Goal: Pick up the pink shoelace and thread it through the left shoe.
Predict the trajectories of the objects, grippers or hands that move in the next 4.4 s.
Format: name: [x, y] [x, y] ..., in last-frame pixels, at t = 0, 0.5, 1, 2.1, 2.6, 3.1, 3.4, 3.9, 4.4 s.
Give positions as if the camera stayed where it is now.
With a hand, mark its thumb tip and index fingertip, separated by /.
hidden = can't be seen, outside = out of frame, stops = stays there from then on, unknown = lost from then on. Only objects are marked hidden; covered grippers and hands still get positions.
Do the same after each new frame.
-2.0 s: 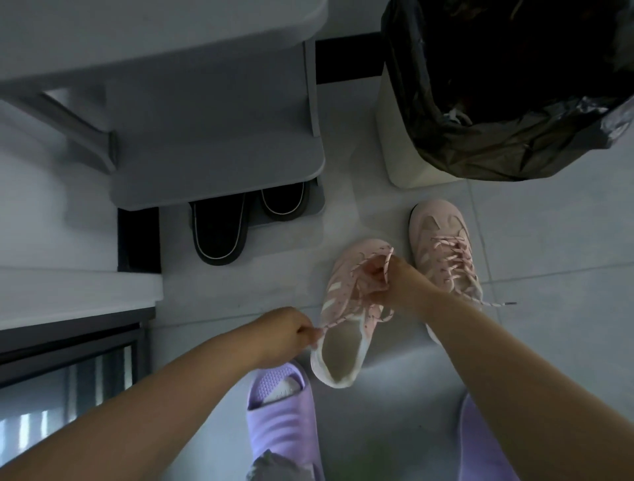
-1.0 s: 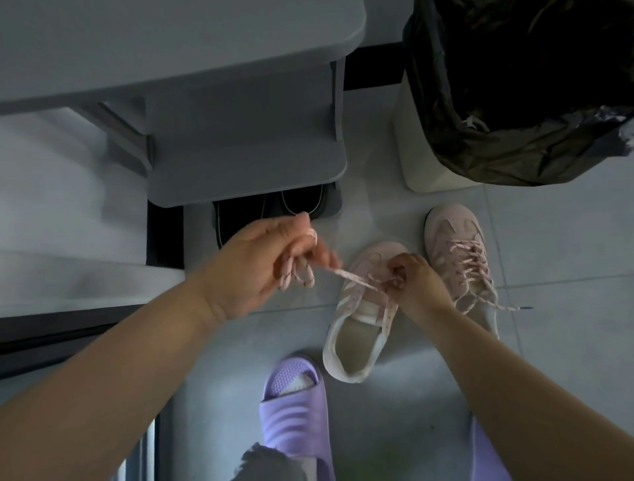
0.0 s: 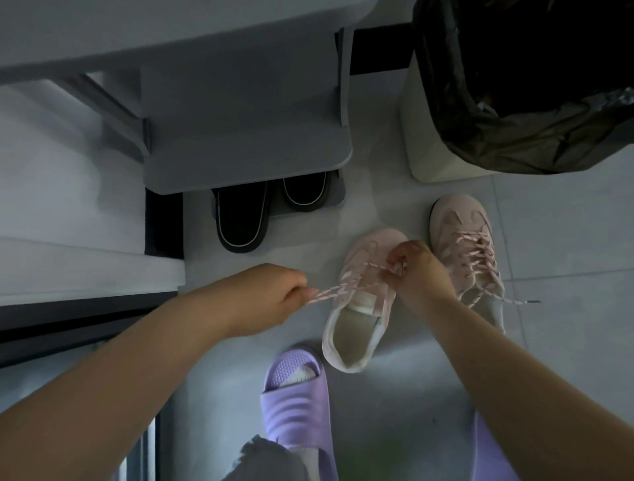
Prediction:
pink sneaker with white stripes: [363, 299] [363, 288] [355, 300] [374, 316] [386, 300] [392, 303] stops
pink patterned shoelace: [339, 289] [341, 279] [351, 289] [318, 257] [372, 275] [401, 269] [395, 269] stops
left hand: [319, 288]/[295, 308] [315, 298]/[291, 318] [337, 316]/[306, 338] [244, 245]/[241, 257] [216, 247]/[203, 232] [370, 280]/[394, 285] [385, 290]/[400, 285] [387, 291]/[400, 284] [402, 284]/[402, 285]
right hand: [379, 273]/[388, 260] [384, 255]/[391, 239] [370, 287]/[376, 264] [374, 245]/[369, 260] [506, 168]/[479, 183] [460, 214]/[451, 244] [414, 272]/[410, 285] [419, 280]/[405, 276] [411, 275]/[401, 274]

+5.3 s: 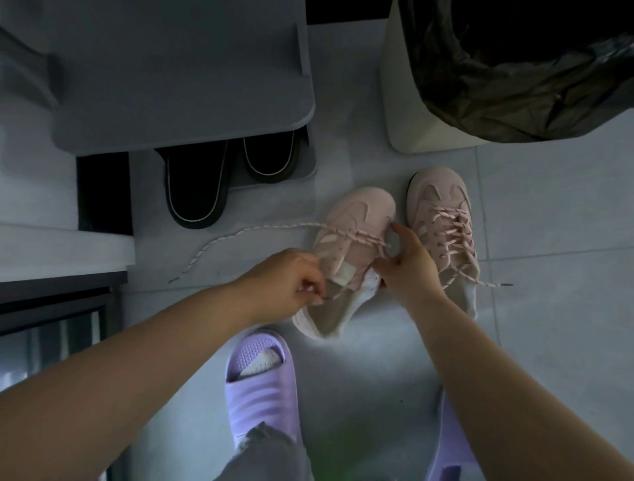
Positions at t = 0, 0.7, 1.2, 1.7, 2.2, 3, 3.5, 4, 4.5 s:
pink patterned shoelace: [345, 235] [333, 237] [329, 237] [333, 242] [328, 215] [338, 235] [329, 233] stops
left hand: [324, 301]/[324, 299] [289, 276]/[270, 279] [260, 316]/[245, 326] [327, 244]/[320, 241] [307, 190]/[310, 187] [339, 248]/[340, 249] [312, 231]/[313, 228] [316, 239]/[313, 237] [317, 245]/[316, 242]
right hand: [378, 258]/[389, 220] [364, 256]/[377, 248] [367, 255]/[365, 238] [329, 283]/[327, 268] [302, 241]/[294, 249] [336, 253]/[325, 254] [340, 244]/[331, 239] [333, 242]/[327, 233] [332, 246]/[329, 231]

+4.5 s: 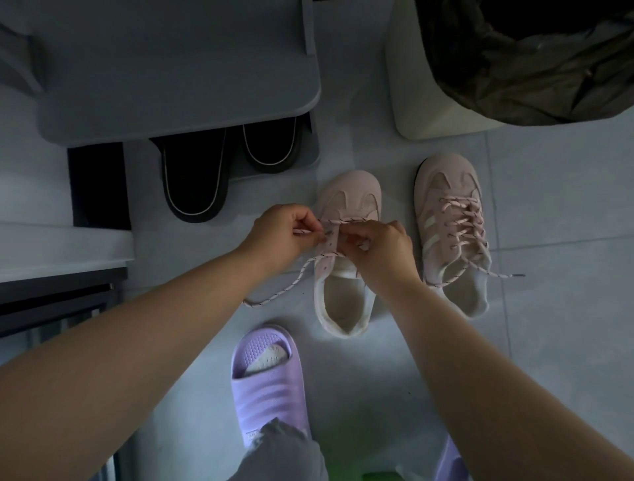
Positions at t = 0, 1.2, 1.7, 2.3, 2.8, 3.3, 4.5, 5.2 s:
pink patterned shoelace: [337, 224] [336, 222] [354, 222] [352, 230] [357, 232] [357, 225] [347, 228] [351, 222]
left hand: [323, 238]/[321, 234] [345, 246]/[313, 199] [335, 234]/[297, 185] [338, 253]/[324, 227] [352, 251]/[358, 237] [357, 238]/[356, 231] [339, 250]/[335, 231] [348, 243]/[344, 243]
right hand: [338, 238]/[334, 222] [347, 239]/[338, 237] [577, 152]/[597, 169] [387, 228]/[374, 225] [381, 242]/[371, 243] [355, 235]/[373, 230] [361, 223]/[374, 214] [345, 264]/[362, 256]

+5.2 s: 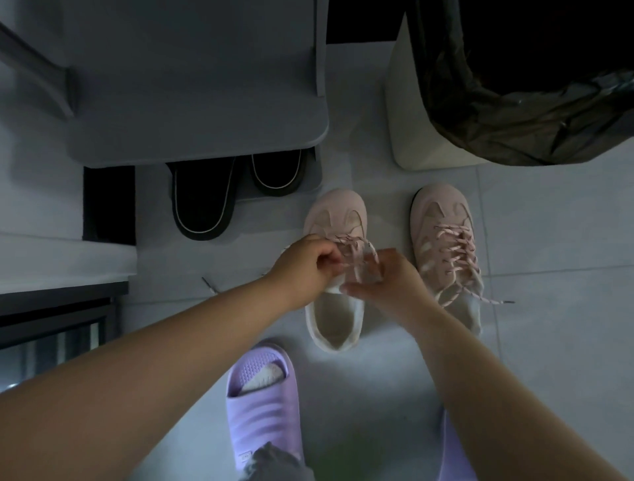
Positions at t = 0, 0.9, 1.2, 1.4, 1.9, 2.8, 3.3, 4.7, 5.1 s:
pink patterned shoelace: [351, 245] [334, 249] [338, 247] [335, 248] [324, 245] [332, 245] [331, 244] [329, 242] [342, 242]
left hand: [347, 265]/[343, 265] [311, 322]/[311, 329] [302, 253]/[313, 233] [313, 251]/[307, 248] [296, 224]/[305, 225] [298, 254]/[303, 251] [303, 247]/[302, 248] [326, 275]/[300, 230] [316, 259]/[290, 202]
right hand: [344, 285]/[360, 278] [353, 285]/[338, 262] [347, 300]/[333, 295] [337, 295]/[322, 289] [309, 271]/[297, 288] [336, 266]/[321, 264] [321, 273]/[312, 254] [328, 263]/[322, 266] [474, 208]/[470, 207]

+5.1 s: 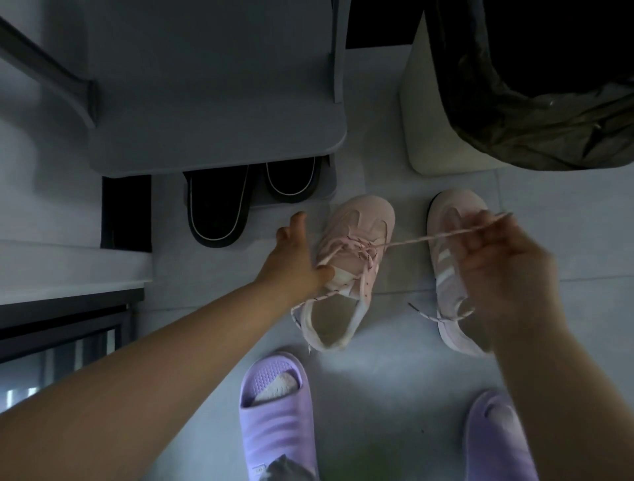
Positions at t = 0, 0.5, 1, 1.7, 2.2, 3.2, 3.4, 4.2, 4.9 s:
pink sneaker with white stripes: [347, 273] [357, 273] [353, 273] [358, 272] [355, 274] [357, 271] [359, 270] [359, 270] [352, 270]
left hand: [332, 267]/[305, 209] [359, 306]/[355, 278] [317, 239]/[309, 237] [362, 276]/[369, 270] [321, 266]/[324, 259] [341, 260]/[329, 260] [350, 248]/[349, 243] [303, 240]/[318, 236] [322, 256]/[328, 254]
right hand: [500, 215]/[496, 214] [407, 281]/[398, 281] [390, 278]/[384, 280] [360, 284]/[382, 268] [379, 290]/[391, 287] [347, 299]/[337, 297] [295, 294]/[314, 263] [325, 288]/[316, 305] [358, 277]/[341, 277]

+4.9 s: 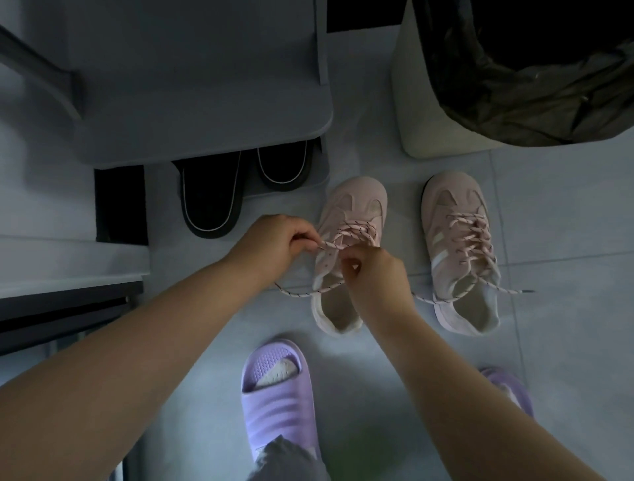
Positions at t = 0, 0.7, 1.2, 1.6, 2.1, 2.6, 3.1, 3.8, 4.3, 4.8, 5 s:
left hand: [316, 242]/[322, 240] [328, 244]/[329, 248] [329, 263]/[303, 227] [323, 252]/[304, 209] [336, 295]/[337, 275] [330, 252]/[315, 250] [339, 255]/[346, 244] [344, 271]/[357, 273] [345, 268]/[350, 262] [312, 265]/[311, 269] [308, 267]/[306, 273]
right hand: [352, 261]/[335, 263] [333, 259]/[320, 248] [345, 260]/[335, 262] [426, 241]/[433, 238] [390, 272]/[375, 271] [382, 270]/[376, 274] [383, 277]/[375, 280] [347, 274]/[366, 276] [356, 275]/[375, 253] [357, 273]/[366, 254] [372, 269]/[357, 250]

